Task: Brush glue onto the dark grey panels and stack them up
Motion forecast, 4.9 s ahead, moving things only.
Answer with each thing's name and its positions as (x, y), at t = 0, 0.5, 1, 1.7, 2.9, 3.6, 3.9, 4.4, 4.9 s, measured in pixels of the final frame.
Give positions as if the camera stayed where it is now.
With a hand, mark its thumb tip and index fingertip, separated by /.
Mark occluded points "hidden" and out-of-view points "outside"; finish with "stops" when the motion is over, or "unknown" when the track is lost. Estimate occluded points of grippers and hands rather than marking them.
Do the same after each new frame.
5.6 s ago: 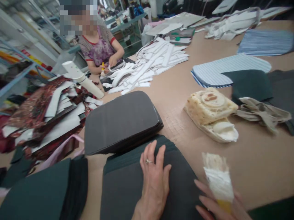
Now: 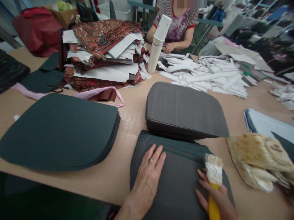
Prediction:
yellow-handled glue brush: (214, 186) (183, 169) (243, 198) (218, 170) (197, 193) (108, 145) outside (258, 207) outside
dark green fabric panel: (59, 131) (59, 131) (59, 131) (59, 131) (55, 135) (64, 143) (142, 176) (182, 182) (179, 154)
left hand: (148, 165)/(164, 154) (157, 163)/(168, 154) (148, 163)/(165, 150) (154, 157)/(149, 143) (68, 165)/(63, 174) outside/(82, 196) (80, 197)/(86, 173) (146, 202)/(138, 200) (198, 149)/(201, 130)
right hand: (197, 187)/(199, 181) (177, 171)/(173, 167) (224, 189)/(227, 181) (206, 173)/(206, 164) (180, 203)/(177, 178) (89, 167)/(95, 149) outside/(222, 206) (240, 207)/(237, 197) outside

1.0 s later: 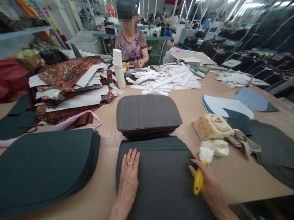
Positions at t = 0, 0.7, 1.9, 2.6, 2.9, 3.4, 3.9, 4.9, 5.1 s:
yellow-handled glue brush: (202, 169) (183, 154) (147, 175) (69, 163) (159, 176) (209, 171) (225, 119) (120, 92) (119, 92)
dark green fabric panel: (44, 168) (44, 168) (34, 175) (42, 178) (119, 182) (162, 175) (154, 152) stops
left hand: (126, 170)/(139, 153) (131, 163)/(125, 152) (46, 198)/(43, 208) outside (57, 217)/(65, 198) (124, 203)/(119, 206) (154, 143)/(152, 128) (154, 133)/(148, 120) (153, 132)/(148, 119)
right hand: (190, 168)/(190, 161) (176, 160)/(175, 153) (138, 188)/(136, 170) (57, 184)/(61, 169) (145, 194)/(146, 174) (199, 177)/(198, 170) (220, 117)/(204, 115) (111, 95)/(116, 97) (114, 93)/(120, 97)

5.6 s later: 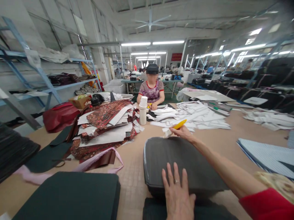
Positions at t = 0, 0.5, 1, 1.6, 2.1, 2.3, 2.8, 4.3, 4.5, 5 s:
yellow-handled glue brush: (175, 128) (212, 136) (241, 165) (213, 198) (281, 204) outside (236, 187) (197, 125) (214, 129) (189, 129)
left hand: (200, 196)/(186, 170) (190, 187)/(187, 169) (190, 186)/(187, 169) (148, 166)/(152, 153) (151, 171)/(157, 157) (180, 191)/(186, 178) (169, 185)/(176, 179) (178, 190)/(179, 178) (178, 189)/(178, 177) (181, 185)/(181, 181)
right hand: (171, 129)/(172, 131) (207, 134)/(205, 135) (234, 161)/(228, 162) (197, 191)/(190, 183) (259, 197)/(261, 202) (266, 175)/(258, 172) (230, 184)/(225, 185) (192, 127)/(190, 127) (207, 128)/(204, 128) (186, 130)/(186, 130)

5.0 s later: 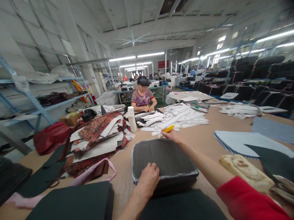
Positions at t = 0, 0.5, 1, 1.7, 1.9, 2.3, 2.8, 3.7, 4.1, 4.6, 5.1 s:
yellow-handled glue brush: (165, 131) (204, 140) (201, 147) outside outside outside outside outside outside outside outside
dark grey panel: (163, 158) (161, 154) (164, 154) outside outside outside outside outside outside outside outside
left hand: (158, 177)/(160, 174) (152, 170)/(157, 170) (140, 172)/(137, 163) outside/(127, 201) outside/(126, 212) outside outside/(134, 219) outside outside outside outside
right hand: (163, 131)/(164, 132) (196, 144)/(192, 138) (194, 149)/(190, 147) outside/(250, 197) outside/(258, 213) outside outside outside outside outside outside

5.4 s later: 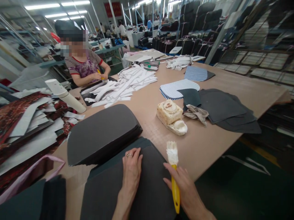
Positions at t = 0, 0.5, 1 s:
yellow-handled glue brush: (174, 174) (175, 168) (175, 168)
dark grey panel: (131, 189) (138, 172) (139, 167)
left hand: (140, 155)/(141, 150) (142, 149)/(141, 150) (142, 148)/(138, 148)
right hand: (168, 177)/(163, 164) (171, 174)/(165, 165) (173, 173)/(165, 167)

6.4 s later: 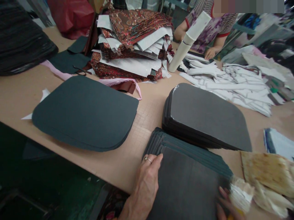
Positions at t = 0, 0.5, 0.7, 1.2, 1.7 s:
left hand: (156, 165)/(164, 156) (154, 161)/(157, 147) (166, 155)/(173, 148) (173, 147)/(174, 149) (170, 145)/(171, 145)

